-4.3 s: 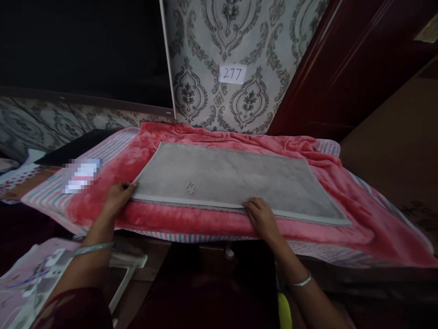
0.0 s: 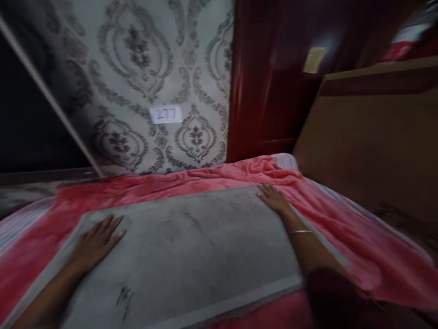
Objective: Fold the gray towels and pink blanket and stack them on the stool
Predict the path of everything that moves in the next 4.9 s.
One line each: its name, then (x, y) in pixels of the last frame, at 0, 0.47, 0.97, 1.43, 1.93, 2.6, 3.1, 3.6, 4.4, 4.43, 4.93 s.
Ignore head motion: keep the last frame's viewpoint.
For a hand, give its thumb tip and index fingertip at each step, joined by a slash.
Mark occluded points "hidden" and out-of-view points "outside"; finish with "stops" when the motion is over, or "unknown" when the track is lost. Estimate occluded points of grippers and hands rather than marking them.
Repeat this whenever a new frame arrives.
right hand: (259, 194)/(258, 187) (261, 196)/(259, 189) (231, 209)/(229, 200) (241, 224)/(237, 210) (270, 232)/(268, 218) (303, 278)/(297, 253) (201, 262)/(199, 239) (296, 232)/(297, 221) (276, 199)/(275, 192) (278, 199)/(276, 192) (227, 205)/(226, 196)

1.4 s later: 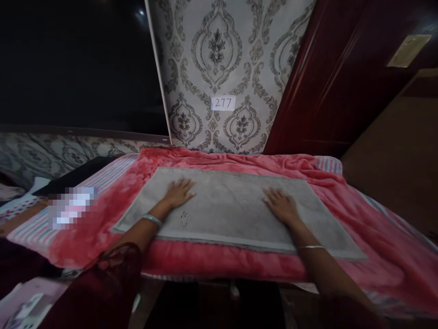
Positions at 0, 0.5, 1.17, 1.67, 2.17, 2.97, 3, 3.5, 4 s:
left hand: (193, 195)/(194, 185) (160, 201)/(158, 188) (136, 228)/(135, 214) (216, 211)/(218, 195) (222, 213)/(224, 200) (222, 193)/(221, 182) (222, 193)/(221, 182) (210, 185)/(209, 177) (172, 176)/(168, 171)
right hand: (266, 201)/(265, 192) (292, 212)/(293, 204) (313, 250)/(314, 235) (233, 212)/(232, 199) (318, 219)/(322, 213) (306, 191)/(306, 186) (308, 191)/(308, 186) (257, 185)/(256, 178) (258, 188)/(256, 181)

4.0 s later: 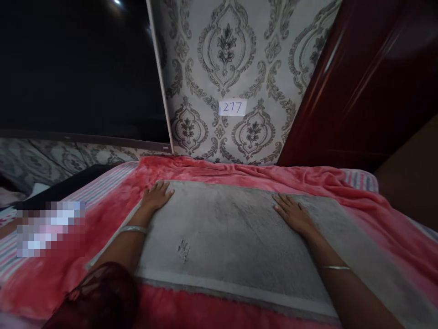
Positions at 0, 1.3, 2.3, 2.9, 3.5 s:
left hand: (172, 189)/(168, 181) (141, 245)/(148, 232) (163, 278)/(172, 275) (236, 295)/(241, 262) (229, 289)/(241, 267)
right hand: (275, 206)/(272, 197) (324, 267)/(315, 250) (263, 302)/(250, 294) (259, 283)/(252, 255) (319, 264)/(324, 247)

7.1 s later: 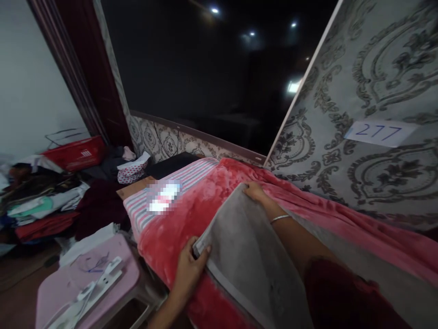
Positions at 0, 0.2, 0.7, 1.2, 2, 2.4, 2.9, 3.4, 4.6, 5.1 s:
gray towel: (287, 265) (330, 291) outside outside outside outside outside outside (350, 293) (291, 266)
left hand: (214, 244)/(206, 249) (223, 249)/(217, 249) outside outside outside (340, 265)/(336, 243) (340, 275)/(329, 244) (321, 266)/(309, 239) (259, 258)/(245, 219) (271, 310)/(273, 273)
right hand: (244, 192)/(241, 190) (256, 185)/(255, 184) (378, 231)/(368, 230) (380, 241)/(377, 220) (384, 258)/(387, 244) (392, 261)/(399, 250) (404, 281)/(412, 265) (408, 289)/(396, 262) (344, 196)/(342, 182) (301, 226)/(295, 212)

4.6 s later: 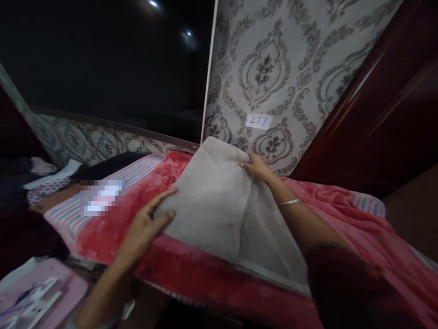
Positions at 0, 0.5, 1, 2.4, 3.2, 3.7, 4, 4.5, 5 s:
gray towel: (236, 215) (220, 220) stops
left hand: (177, 210)/(175, 192) (201, 248)/(204, 226) (201, 238)/(204, 242) (201, 230)/(203, 208) (185, 226)/(183, 205) (187, 223)/(188, 206) (213, 257)/(219, 228) (187, 226)/(191, 206) (179, 228)/(176, 210)
right hand: (243, 165)/(242, 157) (228, 193)/(225, 185) (222, 182)/(223, 177) (200, 187)/(199, 179) (191, 182)/(189, 175) (193, 198)/(189, 187) (210, 190)/(207, 182) (195, 188)/(191, 179) (192, 179)/(190, 172)

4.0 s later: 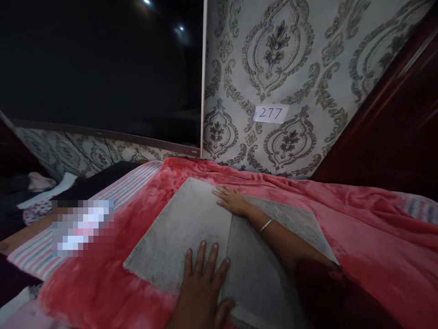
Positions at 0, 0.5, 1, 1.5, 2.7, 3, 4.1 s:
gray towel: (231, 247) (231, 247) (231, 247) (231, 247) (235, 240) (209, 245) (197, 242)
left hand: (228, 302)/(232, 262) (189, 265)/(193, 236) (180, 262)/(176, 237) (182, 256)/(174, 232) outside/(255, 290) (224, 303)/(224, 266) (137, 254)/(132, 237)
right hand: (216, 203)/(212, 193) (198, 204)/(192, 193) (194, 190)/(191, 182) (213, 209)/(209, 197) (341, 252)/(322, 251) (237, 180)/(233, 179) (247, 229)/(245, 219)

